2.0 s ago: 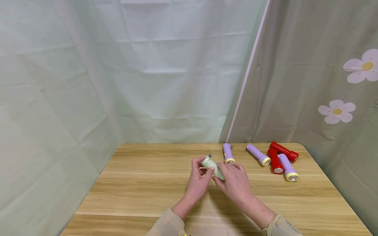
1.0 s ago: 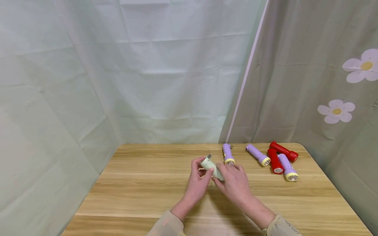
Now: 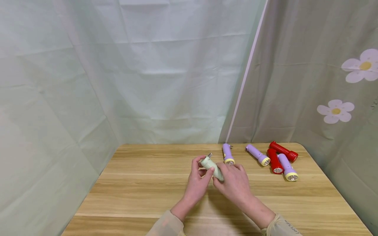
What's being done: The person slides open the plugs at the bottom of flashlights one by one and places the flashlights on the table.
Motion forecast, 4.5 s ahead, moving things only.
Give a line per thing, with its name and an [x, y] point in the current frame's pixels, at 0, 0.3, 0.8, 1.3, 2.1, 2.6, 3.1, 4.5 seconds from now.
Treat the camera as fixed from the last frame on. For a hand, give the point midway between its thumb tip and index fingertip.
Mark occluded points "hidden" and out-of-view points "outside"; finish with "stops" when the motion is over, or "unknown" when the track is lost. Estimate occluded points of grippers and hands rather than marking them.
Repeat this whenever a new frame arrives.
pale green flashlight: [213, 169] [213, 169] [214, 170] [215, 167] [216, 159] [213, 152] [211, 149] [210, 149]
left hand: [204, 163] [205, 163] [205, 163] [200, 160] [198, 180] [199, 188] [197, 191] [196, 192]
right hand: [209, 173] [210, 174] [209, 176] [210, 173] [211, 165] [209, 159] [206, 156] [205, 155]

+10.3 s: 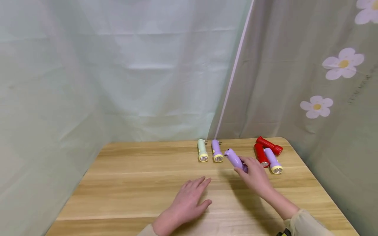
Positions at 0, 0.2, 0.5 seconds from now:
purple flashlight with yellow rim: [236, 161] [236, 160] [238, 152]
right hand: [231, 164] [230, 162] [231, 155]

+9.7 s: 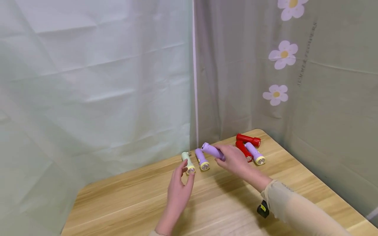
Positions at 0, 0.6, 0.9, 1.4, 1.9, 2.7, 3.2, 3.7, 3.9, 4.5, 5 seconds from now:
purple flashlight with yellow rim: [214, 151] [206, 155] [204, 156] [200, 158] [198, 159] [197, 161] [197, 161] [196, 162] [196, 162] [196, 162] [197, 165]
left hand: [184, 167] [187, 158] [187, 156] [187, 157] [186, 159] [184, 160] [184, 160] stops
right hand: [208, 154] [202, 158] [199, 160] [196, 161] [194, 162] [193, 163] [193, 164] [192, 164] [192, 164] [192, 165] [192, 167]

